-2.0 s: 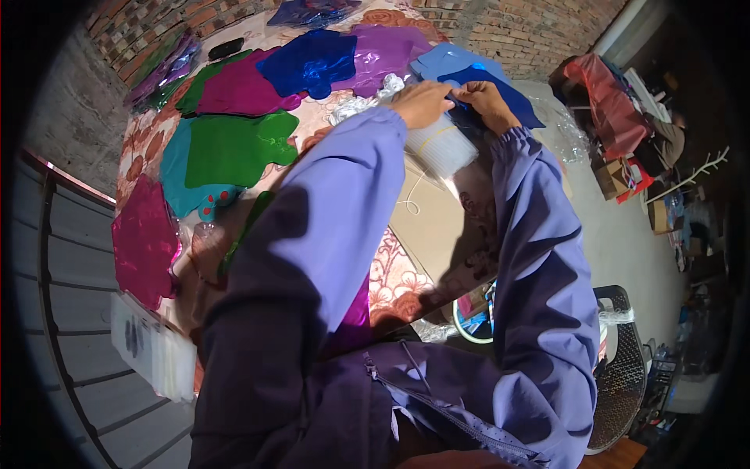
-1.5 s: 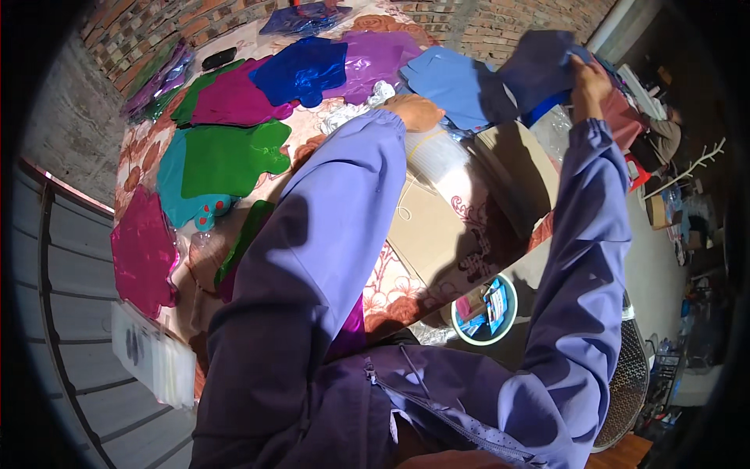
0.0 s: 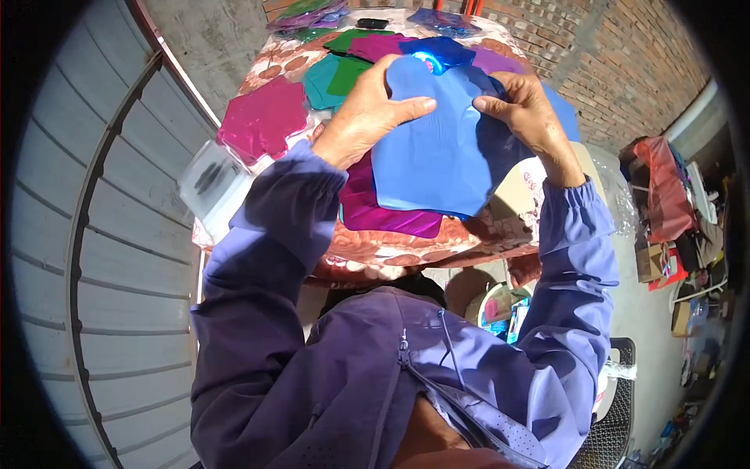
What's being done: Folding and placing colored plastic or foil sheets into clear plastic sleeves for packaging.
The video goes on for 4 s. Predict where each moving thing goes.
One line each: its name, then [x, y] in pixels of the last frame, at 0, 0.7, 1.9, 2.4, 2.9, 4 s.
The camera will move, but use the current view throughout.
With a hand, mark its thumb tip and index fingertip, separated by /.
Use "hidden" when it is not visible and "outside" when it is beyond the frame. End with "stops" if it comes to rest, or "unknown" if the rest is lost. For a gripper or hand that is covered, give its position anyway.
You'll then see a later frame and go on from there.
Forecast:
light blue foil sheet: [443, 138] [421, 147] [397, 187] [390, 181] [391, 191] [397, 219]
stack of multicolored foil sheets: [387, 211] [387, 211] [387, 211] [386, 185] [393, 187] [399, 220]
left hand: [440, 102]/[426, 70] [425, 83]/[415, 75] [334, 209]/[334, 169] [328, 205]/[334, 174] [337, 200]/[346, 167] [399, 214]/[411, 175]
right hand: [470, 101]/[468, 99] [442, 104]/[464, 115] [459, 170]/[434, 132] [462, 179]/[439, 147] [467, 181]/[446, 157] [476, 89]/[479, 86]

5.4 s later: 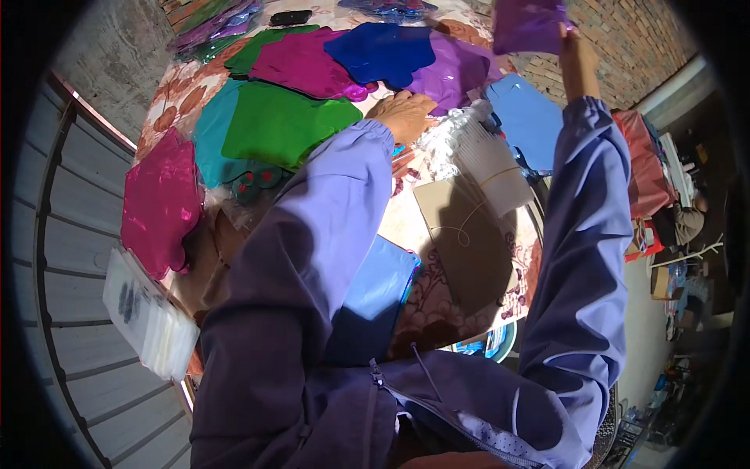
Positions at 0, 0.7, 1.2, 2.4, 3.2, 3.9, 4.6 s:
purple foil sheet: [530, 23] [395, 163] [316, 259] [321, 302] stops
stack of multicolored foil sheets: [366, 303] [366, 303] [366, 303] [334, 273] stops
left hand: [433, 124]/[433, 105] [355, 171]/[367, 173] [265, 270]/[257, 238] [256, 304]/[254, 274] [255, 301]/[254, 276] [256, 304]/[251, 279] [257, 302]/[250, 281]
right hand: [566, 27]/[559, 26] [414, 174]/[413, 145] [400, 195]/[401, 195] [423, 268]/[397, 232] [432, 261]/[408, 236] [413, 258]/[408, 240] [405, 252]/[408, 248]

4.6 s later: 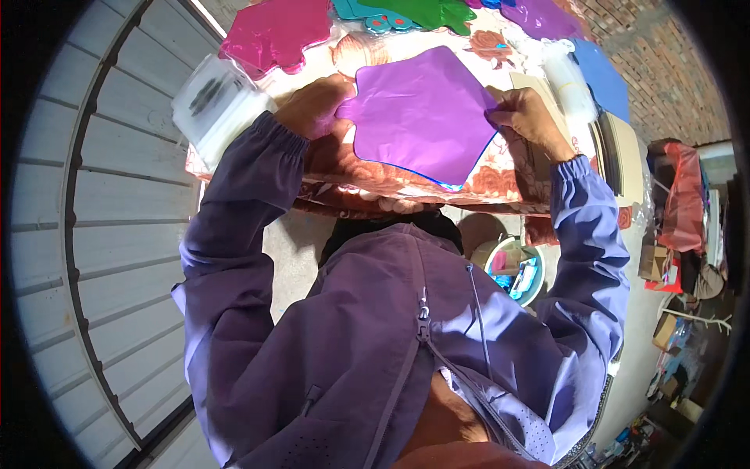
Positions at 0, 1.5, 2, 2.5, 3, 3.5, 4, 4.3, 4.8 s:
left hand: [347, 122]/[355, 94] [341, 109]/[354, 80] [341, 105]/[357, 79] [322, 100]/[339, 69] [341, 109]/[353, 76] stops
right hand: [491, 117]/[494, 117] [504, 118]/[492, 91] [505, 117]/[494, 94] [507, 122]/[497, 99] [505, 122]/[494, 96] [505, 119]/[493, 96] [507, 120]/[496, 101] stops

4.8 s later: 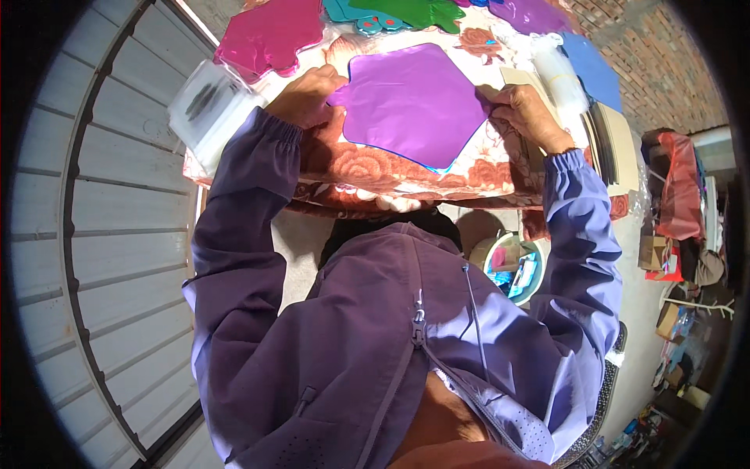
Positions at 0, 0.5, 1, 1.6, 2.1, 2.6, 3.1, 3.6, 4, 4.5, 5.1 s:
purple foil sheet: [411, 104] [411, 104] [417, 102] [420, 98] [418, 88] [407, 69] stops
left hand: [332, 107]/[346, 82] [333, 107]/[347, 82] [386, 104]/[392, 85] [402, 113]/[410, 98] [372, 119]/[382, 102] [359, 112]/[354, 100] [364, 108]/[357, 107] [362, 109]/[354, 107] [364, 114]/[355, 108] [364, 114]/[350, 111] [358, 105]/[351, 97]
right hand: [494, 115]/[484, 97] [495, 114]/[486, 96] [494, 131]/[487, 102] [465, 149]/[452, 123] [471, 131]/[473, 127] [467, 117]/[475, 125] [466, 119]/[478, 129] [463, 125]/[478, 126] [463, 125]/[481, 129] [464, 122]/[476, 126] [465, 114]/[470, 117]

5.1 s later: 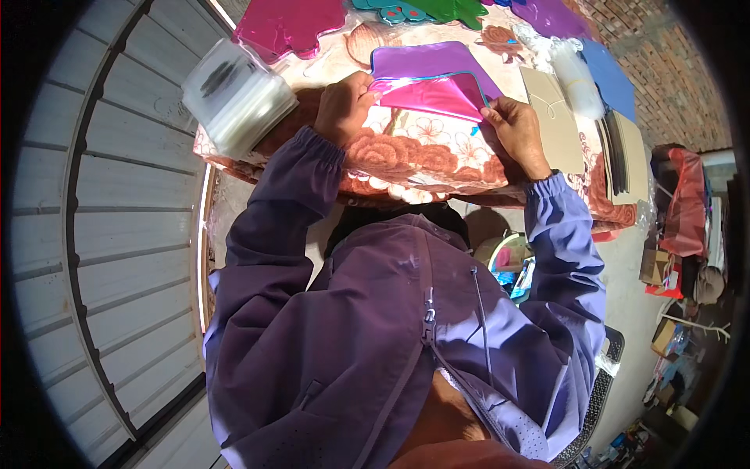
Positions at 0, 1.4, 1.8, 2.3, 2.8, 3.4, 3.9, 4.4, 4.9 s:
purple foil sheet: [428, 62] [425, 63] [435, 61] [445, 66] [441, 61] [432, 65] [428, 67] [420, 70] [364, 90]
left hand: [376, 92]/[369, 84] [455, 103]/[459, 69] [433, 104]/[437, 71] [428, 105]/[435, 71] [442, 113]/[463, 84] [441, 122]/[458, 91] [442, 125]/[460, 93] [443, 126]/[459, 93] [444, 127]/[440, 107]
right hand: [482, 110]/[487, 114] [479, 114]/[490, 112] [478, 112]/[491, 99] [418, 152]/[441, 93] [437, 147]/[461, 95] [488, 93]/[497, 79] [454, 58]/[461, 61] [462, 61]/[471, 66] [468, 106]/[464, 100]

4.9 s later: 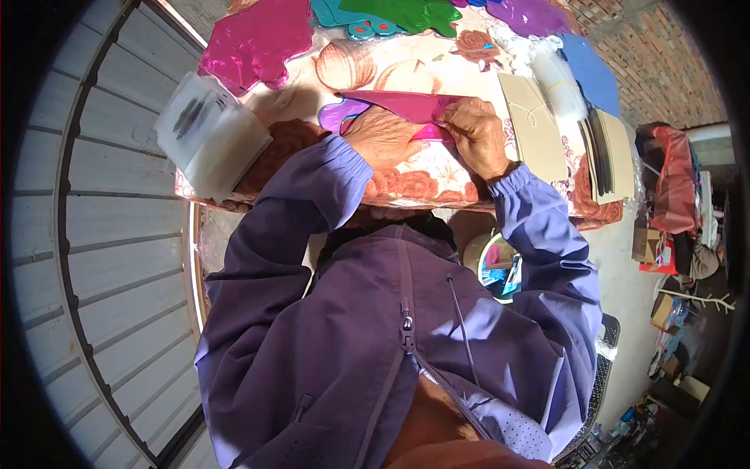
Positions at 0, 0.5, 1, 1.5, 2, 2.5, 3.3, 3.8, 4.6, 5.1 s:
stack of multicolored foil sheets: [410, 113] [407, 115] [401, 113] [410, 111] [417, 116] [416, 118] [419, 115] [413, 117] [408, 160] [408, 164]
left hand: [424, 146]/[419, 123] [400, 146]/[390, 127] [355, 136]/[341, 96] [409, 126]/[402, 82] [401, 123]/[417, 98] [402, 120]/[410, 97] [404, 123]/[409, 90] [400, 124]/[409, 92] [391, 169]/[413, 145] [396, 186]/[410, 148]
right hand: [447, 122]/[443, 117] [448, 136]/[442, 125] [447, 136]/[441, 125] [447, 136]/[439, 124] [471, 113]/[460, 104] [381, 104]/[392, 63] [442, 95]/[445, 68] [454, 97]/[454, 86] [436, 191]/[431, 201] [419, 147]/[402, 117]

